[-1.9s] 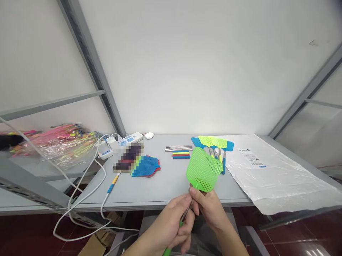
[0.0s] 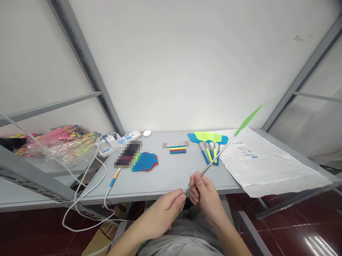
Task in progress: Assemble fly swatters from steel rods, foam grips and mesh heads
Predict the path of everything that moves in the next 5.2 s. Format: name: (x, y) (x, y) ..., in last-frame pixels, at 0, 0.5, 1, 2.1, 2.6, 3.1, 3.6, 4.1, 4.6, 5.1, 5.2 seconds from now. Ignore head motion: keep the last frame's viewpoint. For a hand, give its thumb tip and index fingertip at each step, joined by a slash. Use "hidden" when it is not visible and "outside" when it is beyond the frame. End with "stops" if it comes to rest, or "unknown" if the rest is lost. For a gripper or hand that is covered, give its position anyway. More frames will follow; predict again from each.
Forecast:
green fly swatter: (208, 166) (224, 161) (232, 160) (241, 167) (239, 168) (240, 169) (238, 168) (212, 180) (184, 175) (189, 174) (192, 174)
left hand: (185, 196)/(180, 212) (177, 200)/(171, 214) (163, 203)/(153, 217) (169, 197)/(165, 206) (173, 197)/(169, 210) (165, 195)/(160, 207) (166, 196)/(165, 204) (165, 197)/(164, 205) (163, 189)/(164, 196) (173, 187)/(172, 199) (177, 184)/(178, 201)
right hand: (199, 171)/(195, 182) (221, 159)/(214, 167) (240, 150)/(231, 158) (222, 170)/(215, 175) (203, 179)/(198, 183) (213, 172)/(203, 179) (236, 164)/(225, 167) (201, 181)/(194, 181) (206, 171)/(210, 187) (206, 168)/(205, 181) (201, 172)/(197, 177)

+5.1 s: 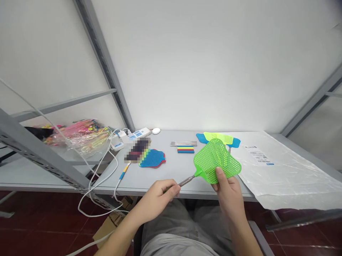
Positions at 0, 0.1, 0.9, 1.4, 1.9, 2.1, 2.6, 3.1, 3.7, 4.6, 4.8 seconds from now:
green fly swatter: (197, 174) (200, 175) (212, 139) (219, 142) (221, 144) (221, 144) (218, 148) stops
telescopic steel rod: (184, 142) (184, 142) (184, 142) (184, 142) (184, 142) (184, 142) (184, 142) (181, 144) (183, 144) (206, 128) (211, 138)
blue foam grip: (186, 152) (186, 152) (186, 152) (186, 152) (186, 152) (186, 152) (186, 152) (186, 152) (186, 152) (187, 158) (188, 162)
left hand: (180, 186)/(179, 198) (184, 184)/(184, 201) (213, 143)/(215, 151) (220, 144)/(218, 147) (216, 142)/(215, 146) (204, 138)/(204, 142) (175, 158)/(177, 163) (174, 165)/(174, 168) (183, 165)/(184, 163) (182, 161)/(184, 160) (185, 163)/(186, 163)
right hand: (215, 170)/(214, 184) (210, 174)/(205, 178) (215, 160)/(212, 157) (220, 155)/(220, 156) (221, 157)/(222, 157) (221, 158)/(222, 158) (210, 156)/(211, 156) (179, 139)/(179, 142) (178, 140)/(178, 143) (206, 113)/(206, 114) (220, 112)/(217, 125)

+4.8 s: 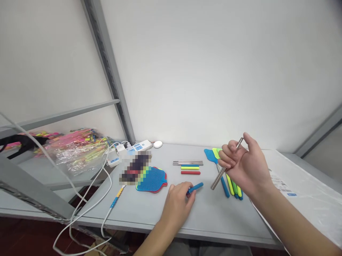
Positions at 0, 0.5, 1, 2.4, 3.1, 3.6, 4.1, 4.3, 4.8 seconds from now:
telescopic steel rod: (227, 164) (214, 174) (205, 180) (142, 191) (135, 195) (143, 190) (211, 196) (215, 199) (214, 201)
blue foam grip: (194, 188) (194, 193) (192, 192) (140, 211) (136, 225) (144, 221) (199, 208) (200, 210) hidden
blue mesh head: (152, 179) (152, 179) (152, 179) (155, 182) (163, 192) (167, 194) (263, 193) (254, 186) (247, 182)
left hand: (192, 190)/(193, 189) (197, 194)/(200, 195) (193, 192)/(198, 195) (145, 203)/(151, 216) (137, 199)/(145, 206) (147, 195)/(152, 206) (210, 201)/(213, 202) stops
right hand: (240, 135)/(237, 151) (230, 151)/(231, 176) (208, 160)/(206, 176) (153, 182)/(153, 169) (157, 206)/(158, 190) (180, 202)/(171, 195) (256, 192)/(251, 202) (248, 184)/(247, 192) (243, 181)/(244, 191)

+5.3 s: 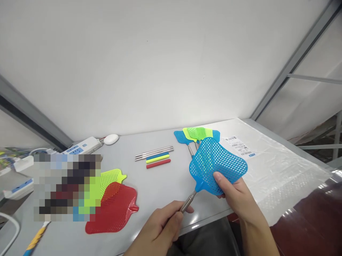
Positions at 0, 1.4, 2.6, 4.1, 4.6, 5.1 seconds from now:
telescopic steel rod: (186, 204) outside (196, 204) (239, 171) (244, 177) (225, 191)
blue foam grip: hidden hidden hidden hidden outside (111, 251)
blue mesh head: (216, 166) (213, 203) (225, 133) outside outside outside
left hand: (184, 210)/(189, 211) outside outside outside outside (109, 235)/(114, 246)
right hand: (214, 172)/(215, 183) (201, 236)/(200, 246) (178, 203)/(184, 232) (210, 173)/(213, 200) (239, 157)/(239, 179) (202, 187)/(177, 197)

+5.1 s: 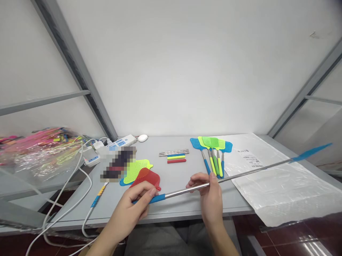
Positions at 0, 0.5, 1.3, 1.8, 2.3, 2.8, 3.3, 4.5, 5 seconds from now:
telescopic steel rod: (227, 179) (206, 194) (181, 189) (190, 192) (194, 192) (203, 158) (207, 150) (212, 154) (212, 154)
blue foam grip: (151, 199) (151, 201) (150, 201) (162, 202) (171, 206) (200, 166) (210, 166) (213, 164) (213, 164)
blue mesh head: (313, 151) (277, 182) (222, 173) (245, 173) (244, 168) (212, 138) (209, 138) (209, 142) (209, 142)
red mesh head: (146, 181) (146, 181) (146, 181) (146, 181) (146, 181) (146, 181) (146, 181) hidden (176, 186)
left hand: (152, 189)/(151, 199) (150, 188)/(146, 200) (144, 187)/(146, 201) (151, 186)/(154, 202) (160, 189)/(165, 204) (195, 170)/(198, 175) (208, 153)/(208, 159) unknown
right hand: (211, 174)/(192, 179) (220, 173)/(199, 176) (241, 174)/(223, 161) (243, 176)/(245, 167) (221, 176)/(215, 174) (197, 164)/(192, 165) (223, 170)/(223, 168) (189, 179)/(186, 176) (183, 156)/(182, 157)

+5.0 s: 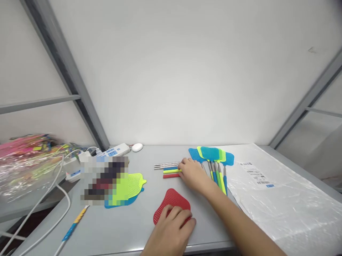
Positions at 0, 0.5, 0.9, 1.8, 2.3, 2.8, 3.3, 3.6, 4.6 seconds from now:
red mesh head: (172, 208) (160, 209) (156, 213) (157, 203) (146, 208) (146, 208) (146, 208) (146, 208) hidden
telescopic steel rod: (170, 164) (170, 163) (171, 161) (181, 179) (180, 186) (210, 163) (205, 167) (192, 175) (169, 206)
red foam grip: (173, 176) (173, 176) (173, 176) (173, 176) (172, 183) (177, 192) (177, 194) (175, 197) (162, 214)
left hand: (187, 227)/(195, 223) (172, 228)/(172, 207) (173, 228)/(172, 209) (171, 206)/(172, 198) (169, 180)/(177, 176) (177, 194)/(181, 194) (178, 195)/(181, 202) unknown
right hand: (181, 170)/(180, 171) (174, 163)/(171, 161) (169, 164)/(168, 158) (178, 180)/(178, 181) (171, 187)/(169, 192) (216, 136)/(204, 149) (211, 142)/(199, 156) (188, 153)/(179, 160) (205, 159)/(182, 189)

